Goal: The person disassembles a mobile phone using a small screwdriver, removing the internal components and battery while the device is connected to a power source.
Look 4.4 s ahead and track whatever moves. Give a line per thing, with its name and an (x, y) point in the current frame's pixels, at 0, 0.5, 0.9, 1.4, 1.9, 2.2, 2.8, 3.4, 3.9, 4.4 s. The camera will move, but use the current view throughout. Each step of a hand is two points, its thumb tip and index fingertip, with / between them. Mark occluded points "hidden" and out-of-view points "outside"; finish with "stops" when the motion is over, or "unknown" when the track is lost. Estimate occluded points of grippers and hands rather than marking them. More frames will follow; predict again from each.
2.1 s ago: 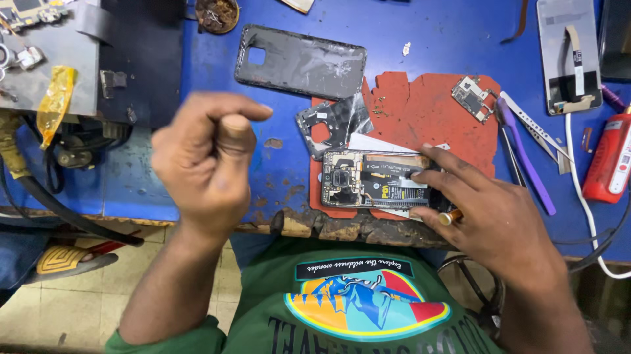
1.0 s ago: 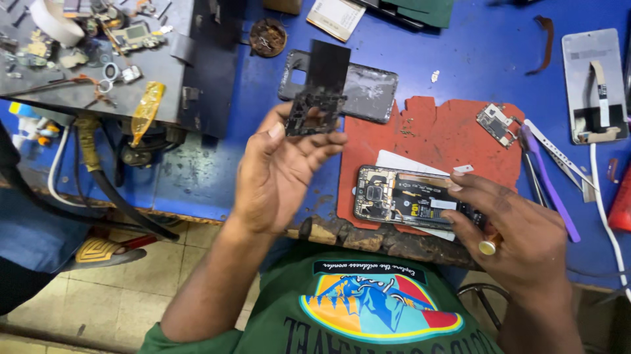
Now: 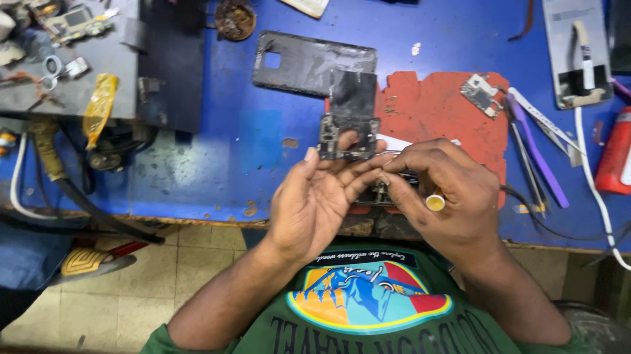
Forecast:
black motherboard cover with film flap: (350, 118) (435, 207) (410, 169) (389, 137) (391, 143) (401, 149) (401, 151) (398, 156) (396, 155) (391, 148)
gold precision screwdriver: (435, 202) (508, 215) (516, 230) (517, 219) (459, 218) (444, 215) (429, 217) (442, 220) (430, 215) (442, 218)
left hand: (310, 150)/(355, 137) (354, 237)/(441, 230) (364, 246)/(444, 236) (343, 171)/(394, 157) (350, 179)/(393, 159) (358, 189)/(395, 170) (366, 195)/(399, 172) (356, 192)/(391, 173) (358, 193)/(390, 178) (347, 184)/(385, 163)
right hand: (387, 176)/(396, 163) (460, 184)/(470, 175) (454, 192)/(465, 184) (440, 184)/(451, 172) (400, 202)/(408, 182) (390, 199)/(400, 180) (389, 201)/(398, 185) (389, 206)/(391, 188) (386, 205)/(391, 191) (381, 197)/(379, 182)

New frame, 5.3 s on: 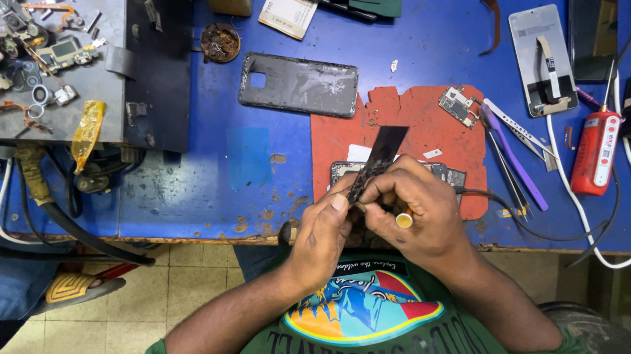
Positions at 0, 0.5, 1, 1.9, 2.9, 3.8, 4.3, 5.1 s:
black motherboard cover with film flap: (378, 163) (360, 145) (351, 151) (369, 160) (370, 160) (372, 159) (364, 158) (323, 141)
gold precision screwdriver: (404, 219) (476, 137) (478, 144) (482, 156) stops
small white label strip: (432, 153) (432, 153) hidden hidden hidden (355, 177) (447, 130) (442, 132)
left hand: (337, 195)/(375, 181) (315, 172)/(359, 164) (298, 161)/(324, 147) (357, 200)/(349, 141) (355, 202)/(350, 143) (339, 186)/(349, 144) (328, 175)/(338, 139) (292, 163)/(299, 130)
right hand: (366, 208)/(372, 195) (461, 144)/(477, 140) (438, 162)/(441, 152) (369, 185)/(366, 172) (367, 190)/(365, 176) (367, 188)/(363, 175) (443, 141)/(442, 133) (390, 175)/(397, 162)

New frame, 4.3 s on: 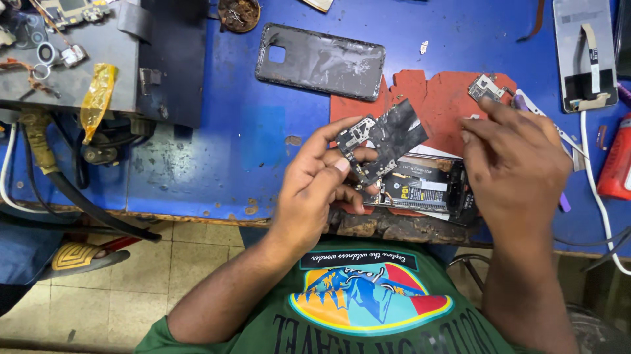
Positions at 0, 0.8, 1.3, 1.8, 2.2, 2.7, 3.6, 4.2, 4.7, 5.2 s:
black motherboard cover with film flap: (383, 144) (341, 123) (296, 114) (297, 118) (298, 118) (299, 119) (302, 121) (302, 120) (314, 127) (364, 161)
left hand: (342, 160)/(355, 122) (306, 144)/(315, 109) (254, 142)/(261, 107) (257, 145)/(266, 112) (258, 146)/(268, 112) (258, 145)/(270, 113) (262, 146)/(274, 113) (262, 145)/(273, 112) (273, 143)/(284, 113) (340, 168)/(342, 141)
right hand: (469, 130)/(469, 121) (409, 163)/(419, 150) (367, 183)/(362, 174) (370, 172)/(366, 161) (364, 182)/(355, 169) (369, 183)/(356, 169) (368, 188)/(353, 173) (369, 198)/(348, 178) (427, 153)/(425, 148) (397, 157)/(398, 138)

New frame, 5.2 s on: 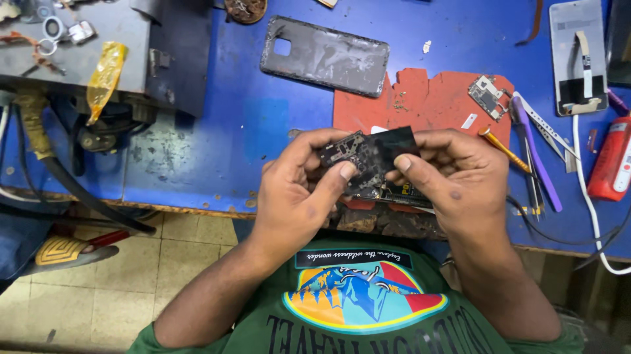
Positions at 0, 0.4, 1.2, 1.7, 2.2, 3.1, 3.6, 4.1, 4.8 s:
black motherboard cover with film flap: (369, 159) (366, 181) (382, 171) (380, 181) (390, 198) (515, 171) (391, 184) (389, 183) (385, 184)
left hand: (346, 166)/(348, 140) (357, 165)/(362, 154) (351, 173)/(351, 162) (345, 166)/(344, 172) (368, 179)/(351, 174) (363, 213)/(364, 140) (359, 216)/(365, 138) (361, 217)/(361, 139) (362, 206)/(364, 140)
right hand: (402, 156)/(402, 138) (387, 161)/(385, 166) (400, 165)/(415, 164) (392, 183)/(409, 179) (432, 232)/(411, 197) (533, 204)/(533, 176) (398, 218)/(388, 202) (393, 222)/(379, 199) (400, 221)/(373, 200)

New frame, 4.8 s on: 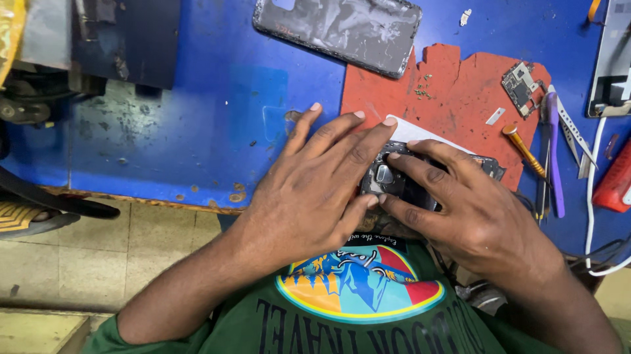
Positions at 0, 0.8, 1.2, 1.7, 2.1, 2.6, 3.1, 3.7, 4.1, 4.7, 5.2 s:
gold precision screwdriver: (525, 152) (525, 152) (525, 152) (525, 152) (525, 152) (525, 152) (594, 136) (500, 101) (508, 104) (521, 129) (482, 181)
left hand: (370, 201)/(386, 123) (373, 204)/(387, 148) (374, 205)/(387, 148) (375, 205)/(387, 149) (371, 212)/(396, 172) (378, 208)/(396, 174) (382, 210)/(397, 177) (383, 210)/(399, 181) (384, 210)/(397, 181) (384, 209)/(398, 180) (392, 202)/(395, 161)
right hand: (413, 221)/(384, 196) (427, 226)/(410, 207) (415, 221)/(398, 203) (419, 228)/(399, 204) (418, 224)/(400, 204) (438, 186)/(435, 176) (564, 140)/(584, 138) (472, 104)/(533, 93) (476, 105)/(539, 97) (493, 131)/(560, 115) (462, 187)/(526, 175)

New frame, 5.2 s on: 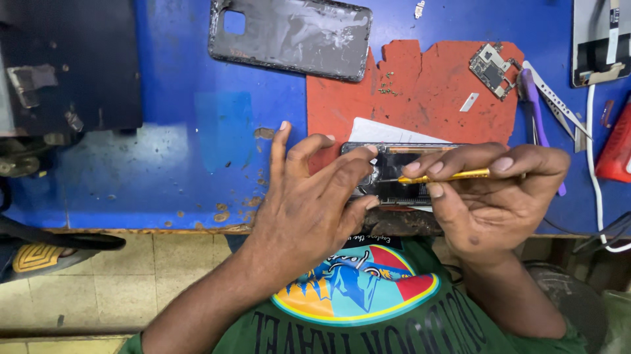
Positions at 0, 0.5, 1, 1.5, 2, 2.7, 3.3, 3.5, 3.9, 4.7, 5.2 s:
gold precision screwdriver: (454, 176) (446, 184) (433, 192) (450, 166) (431, 154) (440, 149) (416, 156) (453, 137) (476, 59) (479, 55) (468, 147)
left hand: (372, 204)/(368, 164) (355, 196)/(362, 178) (367, 202)/(362, 178) (367, 206)/(373, 177) (364, 207)/(376, 170) (367, 210)/(378, 173) (365, 209)/(378, 169) (366, 211)/(379, 171) (373, 192)/(381, 161) (349, 173)/(354, 156) (361, 174)/(358, 152)
right hand: (438, 183)/(499, 165) (428, 193)/(486, 173) (417, 193)/(472, 186) (432, 166)/(468, 154) (408, 160)/(449, 144) (401, 151)/(445, 126) (400, 162)/(426, 148) (420, 142)/(455, 112) (444, 65)/(503, 39) (441, 63)/(503, 36) (433, 154)/(506, 132)

